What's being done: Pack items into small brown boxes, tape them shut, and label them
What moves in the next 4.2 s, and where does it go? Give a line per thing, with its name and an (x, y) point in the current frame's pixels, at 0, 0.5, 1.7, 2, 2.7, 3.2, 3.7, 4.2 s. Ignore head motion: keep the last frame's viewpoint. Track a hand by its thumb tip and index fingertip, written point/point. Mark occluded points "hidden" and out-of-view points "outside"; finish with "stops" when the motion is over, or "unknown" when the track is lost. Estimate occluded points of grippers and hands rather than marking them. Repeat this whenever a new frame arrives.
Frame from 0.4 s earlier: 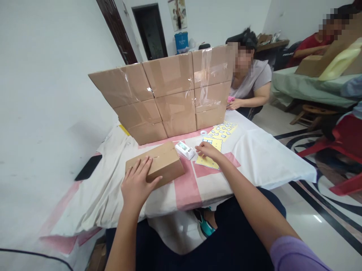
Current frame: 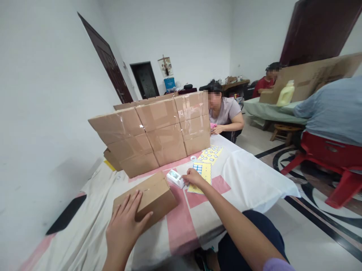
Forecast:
small brown cardboard box: (146, 202) (146, 203) (145, 203) (145, 202) (146, 203) (148, 204) (148, 205) (140, 210)
strip of clear tape: hidden hidden hidden hidden hidden hidden (185, 181) (170, 197)
left hand: (147, 209)/(140, 192) (146, 209)/(140, 193) (147, 209)/(141, 192) (147, 209)/(141, 192) (146, 208)/(140, 192) (146, 207)/(140, 191) (144, 211)/(142, 193) (166, 200)/(167, 197)
right hand: (182, 177)/(187, 174) (181, 180)/(186, 174) (180, 181)/(186, 174) (179, 181)/(187, 174) (184, 183)/(187, 175) (186, 185)/(187, 176) (182, 178)/(187, 173) (175, 199)/(171, 202)

